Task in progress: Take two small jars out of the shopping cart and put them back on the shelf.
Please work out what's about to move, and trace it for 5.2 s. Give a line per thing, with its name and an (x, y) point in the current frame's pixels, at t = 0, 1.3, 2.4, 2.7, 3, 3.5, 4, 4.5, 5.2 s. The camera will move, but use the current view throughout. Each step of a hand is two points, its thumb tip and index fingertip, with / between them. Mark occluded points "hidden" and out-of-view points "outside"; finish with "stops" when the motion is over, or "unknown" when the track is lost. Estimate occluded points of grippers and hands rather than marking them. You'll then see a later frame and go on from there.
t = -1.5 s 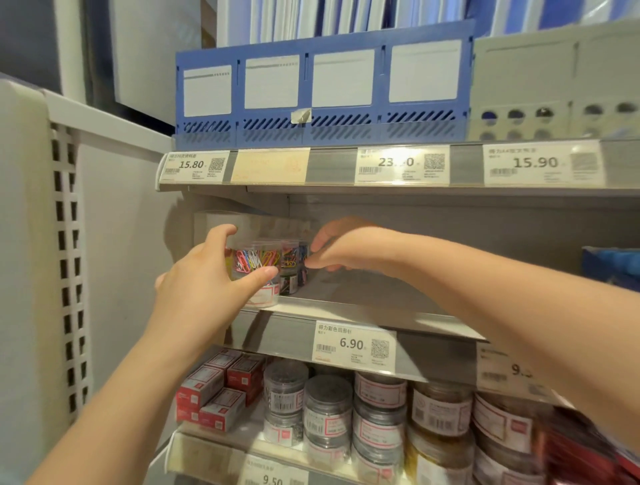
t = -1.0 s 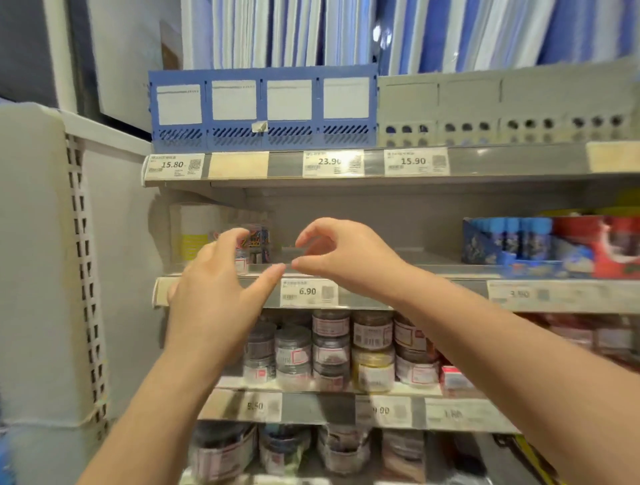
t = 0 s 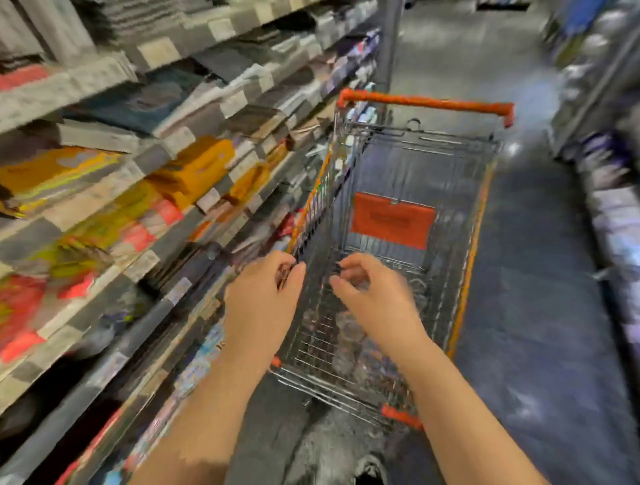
clear jar of colored paper clips: hidden (344, 361) (344, 361) (345, 359) (345, 361) (336, 318) (267, 233) outside hidden
clear jar of yellow and green paper clips: hidden (349, 329) (325, 327) (333, 328) (340, 321) (355, 302) (307, 224) outside hidden
clear jar of silver clips: hidden (339, 316) (316, 346) (310, 351) (310, 351) (310, 351) (310, 351) hidden hidden
left hand: (301, 262)/(296, 265) (347, 333)/(336, 311) (322, 360)/(309, 339) (352, 361)/(336, 339) (349, 371)/(340, 342) (346, 324)/(329, 309) (287, 225)/(258, 221) outside unknown
right hand: (329, 275)/(336, 263) (366, 348)/(372, 333) (339, 336)/(323, 314) (338, 327)/(330, 314) (346, 326)/(339, 305) (348, 311)/(358, 294) (296, 238)/(304, 207) outside unknown

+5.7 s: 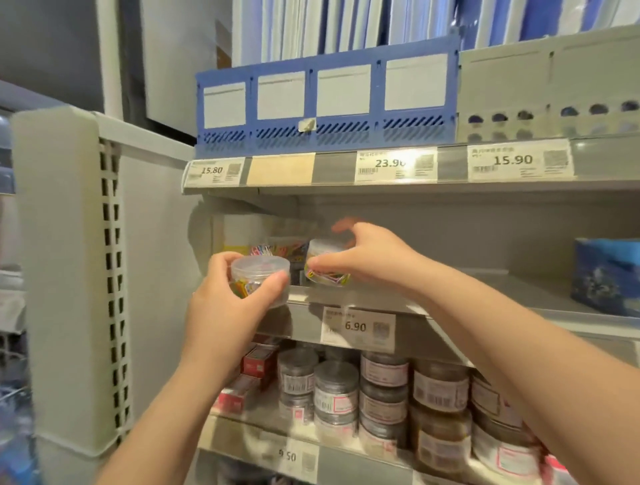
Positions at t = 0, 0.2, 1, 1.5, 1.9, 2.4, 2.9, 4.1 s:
clear jar of colored paper clips: (260, 279) (249, 277) (249, 276) (291, 258) (326, 249) (357, 269) (354, 281) (326, 264)
clear jar of yellow and green paper clips: (328, 262) (317, 265) (314, 283) (311, 283) stops
left hand: (283, 275)/(252, 257) (271, 268)/(242, 256) (262, 271)/(246, 255) (313, 254)/(288, 238) (325, 248)/(295, 220) (272, 254)/(249, 225) (266, 253)/(244, 222) (291, 258)/(302, 266)
right hand: (303, 258)/(327, 223) (291, 260)/(317, 228) (285, 274)/(312, 250) (282, 292)/(282, 221) (312, 272)/(320, 219) (344, 283)/(356, 246) (362, 271)/(358, 244) (332, 245)/(335, 252)

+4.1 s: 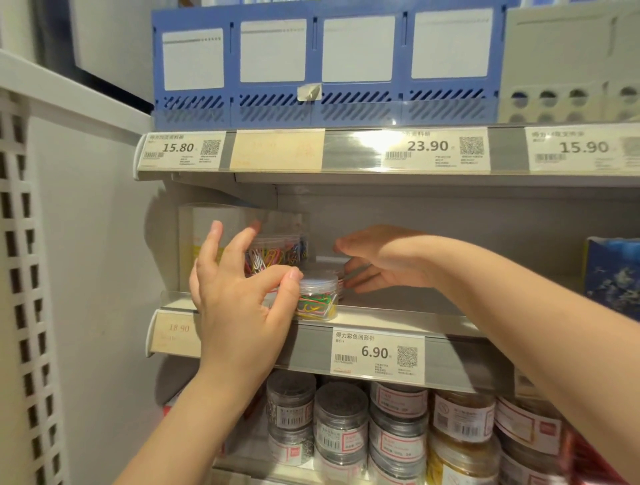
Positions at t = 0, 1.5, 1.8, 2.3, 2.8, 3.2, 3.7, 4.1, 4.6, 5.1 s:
clear jar of colored paper clips: (326, 270) (334, 284) stops
left hand: (291, 268)/(300, 275) (526, 484)/(477, 393) unknown
right hand: (333, 247)/(333, 254) outside/(600, 452) unknown

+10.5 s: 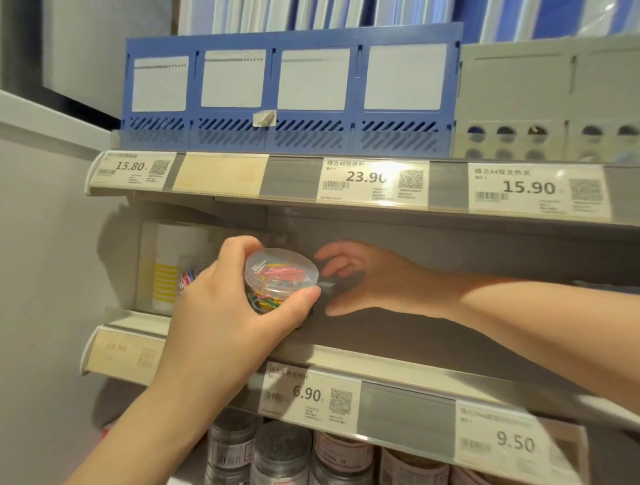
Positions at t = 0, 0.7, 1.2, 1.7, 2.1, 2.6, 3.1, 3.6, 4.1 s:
clear jar of pink and mixed paper clips: (281, 281) (324, 260) (307, 267) (293, 270) stops
left hand: (315, 300)/(273, 250) (303, 279)/(252, 231) (279, 289)/(234, 240) (263, 287)/(223, 235) (259, 291)/(222, 239) (253, 291)/(218, 237) (266, 292)/(231, 239) (327, 290)/(302, 250) (578, 388)/(506, 367)
right hand: (320, 310)/(311, 259) (315, 284)/(314, 232) (296, 284)/(309, 246) (285, 281)/(300, 251) (284, 283)/(301, 249) (284, 281)/(303, 249) (290, 274)/(310, 238) (335, 267)/(343, 240) (551, 347)/(548, 361)

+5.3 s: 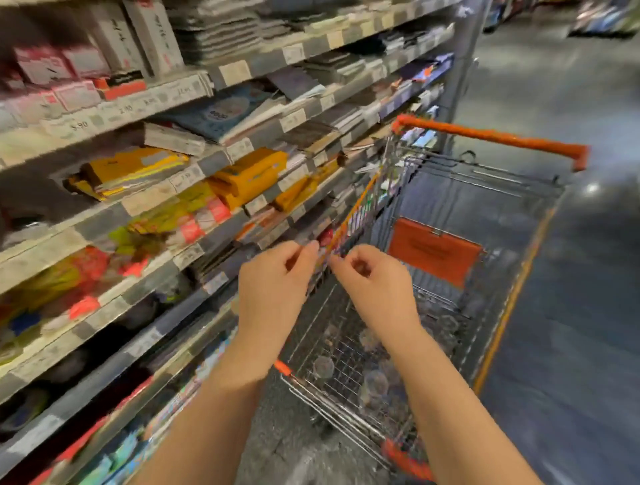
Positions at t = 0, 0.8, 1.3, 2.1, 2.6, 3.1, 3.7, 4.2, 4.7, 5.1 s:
clear jar of orange and pink paper clips: hidden (387, 289) (387, 289) (387, 295) (388, 296) (398, 287) (332, 257) outside outside hidden
clear jar of green and mixed paper clips: hidden hidden (433, 360) (427, 371) (420, 365) (431, 319) (391, 263) outside outside outside
left hand: (313, 239)/(293, 280) (395, 288)/(393, 289) (401, 310)/(398, 301) (388, 305)/(388, 286) (393, 305)/(386, 288) (409, 297)/(396, 276) (359, 259)/(313, 228) outside unknown
right hand: (331, 255)/(347, 279) (432, 315)/(432, 316) (430, 358)/(437, 359) (418, 371)/(443, 375) (407, 357)/(428, 369) (415, 317)/(439, 321) (366, 266)/(397, 248) outside outside unknown

